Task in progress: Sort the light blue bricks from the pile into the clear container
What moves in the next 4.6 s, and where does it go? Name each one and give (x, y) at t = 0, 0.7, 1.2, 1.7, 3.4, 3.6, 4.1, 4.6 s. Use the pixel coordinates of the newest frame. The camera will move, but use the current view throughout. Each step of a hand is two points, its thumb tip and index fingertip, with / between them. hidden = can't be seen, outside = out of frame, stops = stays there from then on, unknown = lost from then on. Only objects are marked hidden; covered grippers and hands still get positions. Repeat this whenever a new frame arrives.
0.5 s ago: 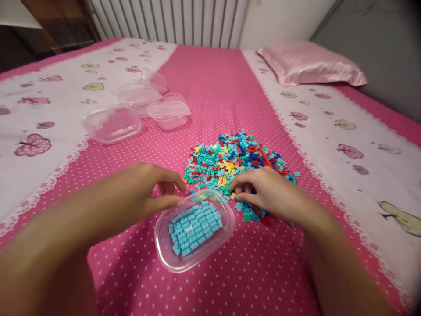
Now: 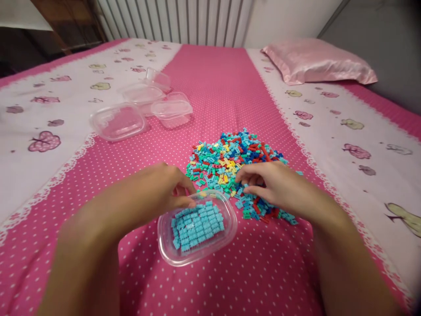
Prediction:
left hand: (198, 202)/(192, 206) (207, 202)/(208, 209) (180, 224)/(170, 250) (181, 218)/(181, 246) unknown
right hand: (244, 189)/(238, 187) (204, 213)/(209, 184) (214, 184)/(217, 163) (217, 180)/(220, 165) (242, 197)/(240, 196) (241, 201)/(238, 198) (245, 204)/(242, 209) (254, 205)/(248, 208)

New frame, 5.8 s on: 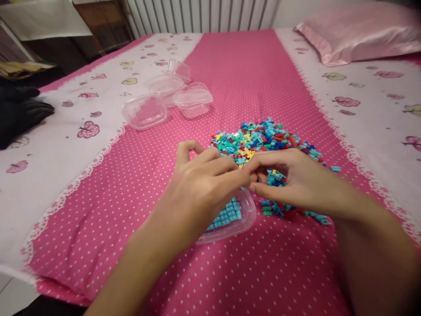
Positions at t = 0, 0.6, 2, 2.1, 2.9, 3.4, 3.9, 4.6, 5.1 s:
light blue brick: hidden (240, 180) (232, 182) (232, 183) hidden hidden hidden hidden hidden
left hand: (247, 182)/(246, 188) (185, 195)/(183, 211) (227, 181)/(229, 180) (226, 183)/(230, 184) (189, 188)/(191, 200) (189, 188)/(195, 200) (188, 188)/(189, 208) (187, 190)/(189, 206) (207, 187)/(213, 192)
right hand: (249, 185)/(243, 185) (239, 184)/(234, 183) (226, 189)/(234, 182) (224, 188)/(236, 181) (226, 179)/(235, 182) (228, 178)/(235, 184) (228, 178)/(239, 182) (228, 177)/(239, 181) (216, 190)/(217, 198)

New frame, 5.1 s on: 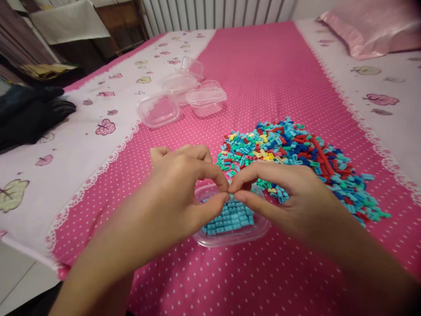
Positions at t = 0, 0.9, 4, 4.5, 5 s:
clear plastic container with light blue bricks: (231, 215) (218, 218) hidden hidden hidden
left hand: (222, 190)/(227, 195) (196, 195)/(187, 206) unknown
right hand: (232, 194)/(234, 202) (224, 220)/(220, 237) (251, 179)/(249, 183) (227, 226)/(222, 239) (234, 224)/(224, 239)

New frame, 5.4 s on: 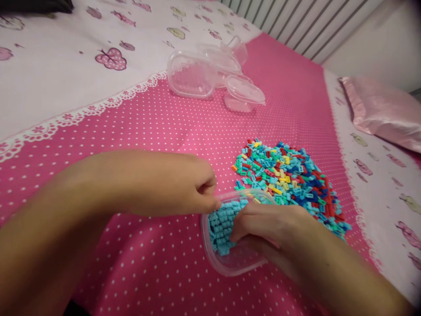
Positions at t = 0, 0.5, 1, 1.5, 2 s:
right hand: (246, 227)/(239, 251) (238, 212)/(226, 220) (233, 212)/(224, 219) (232, 207)/(226, 221) (231, 207)/(229, 225)

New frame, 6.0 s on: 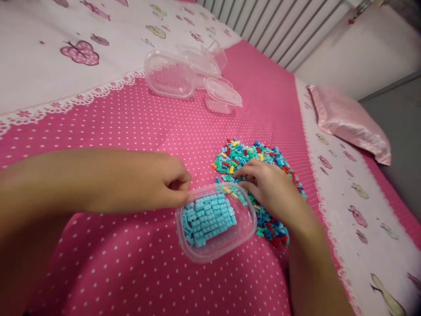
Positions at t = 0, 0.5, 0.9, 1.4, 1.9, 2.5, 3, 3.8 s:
light blue brick: hidden (216, 199) (223, 191) (221, 199) hidden hidden hidden hidden
right hand: (243, 179)/(237, 179) (225, 196)/(221, 201) (230, 191)/(229, 201) (229, 196)/(225, 201) (221, 202)/(222, 208) (217, 198)/(218, 204) (217, 193)/(219, 204) (307, 154)/(306, 146)

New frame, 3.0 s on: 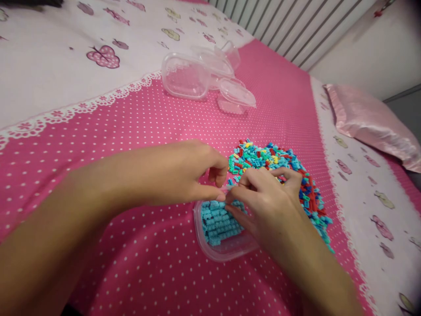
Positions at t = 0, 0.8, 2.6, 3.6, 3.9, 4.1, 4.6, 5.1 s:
light blue brick: hidden hidden hidden hidden (340, 229) (266, 176) (269, 190) (252, 196)
left hand: (218, 194)/(214, 190) (243, 195)/(230, 190) (202, 120)/(197, 114) unknown
right hand: (230, 194)/(232, 204) (328, 157)/(327, 148) (319, 212)/(336, 211) (302, 249)/(297, 243) (345, 231)/(323, 219) (281, 185)/(266, 186) (266, 193)/(272, 187) (247, 200)/(254, 193)

